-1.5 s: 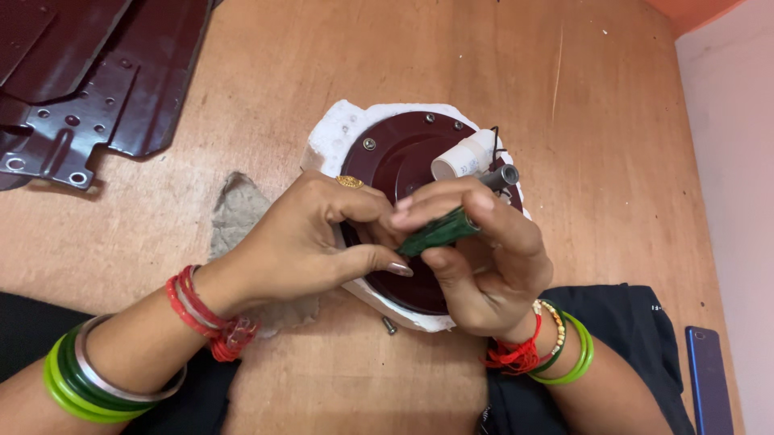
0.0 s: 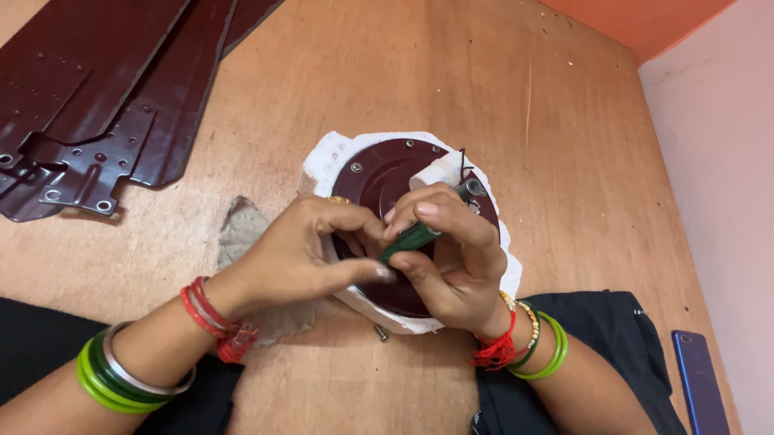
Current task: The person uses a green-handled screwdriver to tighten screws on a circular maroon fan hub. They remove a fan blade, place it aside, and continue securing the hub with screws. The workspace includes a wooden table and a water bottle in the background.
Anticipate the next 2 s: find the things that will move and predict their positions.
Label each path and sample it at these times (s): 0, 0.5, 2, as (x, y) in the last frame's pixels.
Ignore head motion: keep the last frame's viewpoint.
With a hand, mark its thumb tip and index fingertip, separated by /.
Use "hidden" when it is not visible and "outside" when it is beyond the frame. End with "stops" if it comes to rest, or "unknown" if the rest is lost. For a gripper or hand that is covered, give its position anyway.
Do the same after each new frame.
green-handled screwdriver: (410, 240) (403, 237) (410, 260)
left hand: (378, 279)/(383, 258) (383, 281)/(381, 256) (382, 295)/(392, 260)
right hand: (389, 256)/(420, 204) (393, 253)/(422, 203) (388, 284)/(416, 223)

